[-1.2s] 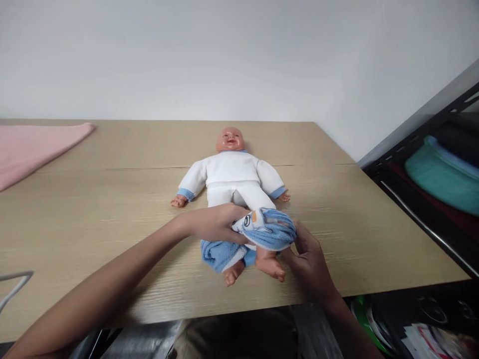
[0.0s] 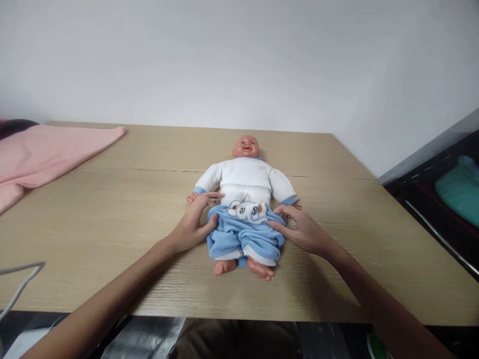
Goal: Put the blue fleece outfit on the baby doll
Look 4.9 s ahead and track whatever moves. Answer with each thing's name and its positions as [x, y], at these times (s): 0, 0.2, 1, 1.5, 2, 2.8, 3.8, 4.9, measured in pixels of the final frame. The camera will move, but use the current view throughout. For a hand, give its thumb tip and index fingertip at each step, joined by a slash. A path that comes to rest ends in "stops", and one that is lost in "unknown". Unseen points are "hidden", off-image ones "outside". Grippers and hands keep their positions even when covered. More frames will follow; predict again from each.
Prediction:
blue fleece overalls: [245, 233] [247, 223] [246, 205] [245, 210] [244, 201] [248, 212] stops
left hand: [218, 214]/[217, 213] [221, 201]/[218, 202] [227, 180]/[226, 184] [224, 181]/[225, 184] [232, 169]/[230, 173] [222, 173]/[223, 180] [220, 193]/[220, 195] [222, 183]/[218, 187]
right hand: [268, 221]/[272, 220] [269, 204]/[273, 207] [264, 181]/[266, 188] [268, 183]/[263, 182] [258, 168]/[255, 166] [271, 181]/[267, 179] [267, 194]/[267, 193] [276, 180]/[279, 170]

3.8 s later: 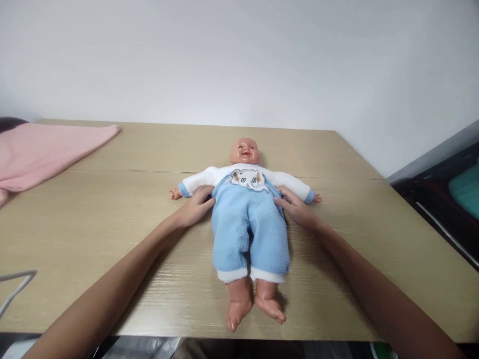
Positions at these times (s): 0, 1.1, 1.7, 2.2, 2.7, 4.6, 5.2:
left hand: [219, 197]/[219, 198] [221, 186]/[217, 190] [210, 182]/[208, 183] [217, 194]/[216, 192] [200, 198]/[204, 196] [208, 195]/[206, 199] [205, 194]/[202, 198]
right hand: [270, 197]/[270, 196] [279, 183]/[282, 171] [204, 179]/[185, 181] [219, 168]/[204, 161] [222, 172]/[210, 177] [203, 193]/[197, 194] [228, 175]/[207, 177]

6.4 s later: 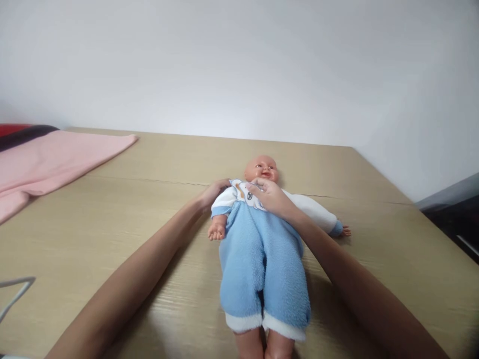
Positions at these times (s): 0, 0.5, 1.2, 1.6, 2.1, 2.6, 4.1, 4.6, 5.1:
left hand: [235, 183]/[234, 188] [244, 183]/[243, 189] [235, 198]/[236, 193] [218, 217]/[219, 202] [242, 186]/[233, 172] [296, 198]/[292, 196] [288, 186]/[282, 192] [275, 183]/[280, 181] [271, 188]/[278, 184]
right hand: [245, 184]/[248, 192] [261, 180]/[269, 189] [256, 185]/[262, 194] [266, 190]/[273, 196] [298, 212]/[299, 196] [340, 223]/[346, 208] unknown

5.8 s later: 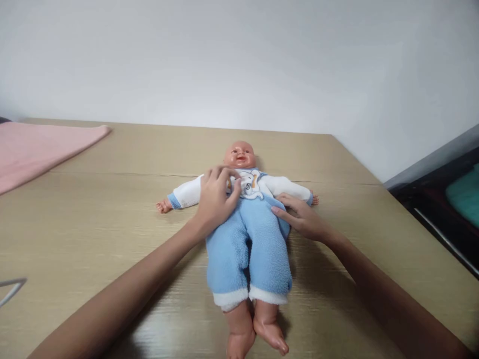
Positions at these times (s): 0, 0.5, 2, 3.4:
left hand: [238, 181]/[239, 178] [214, 198]/[212, 205] [279, 196]/[281, 176] [262, 164]/[257, 154]
right hand: [270, 209]/[273, 213] [278, 199]/[284, 193] [308, 204]/[312, 190] [275, 213]/[271, 204]

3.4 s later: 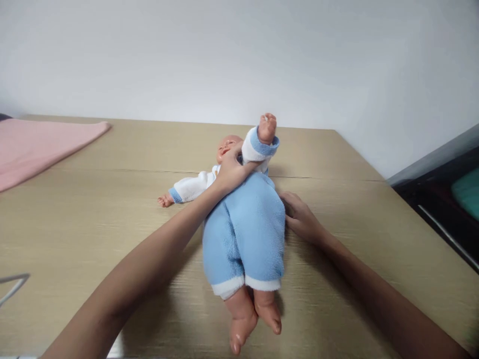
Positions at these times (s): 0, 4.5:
baby doll: [243, 199] [218, 191]
blue fleece overalls: [243, 224] [207, 215]
left hand: [262, 159]/[257, 150] [220, 134]/[224, 141]
right hand: [275, 209]/[271, 201] [262, 197]/[259, 188]

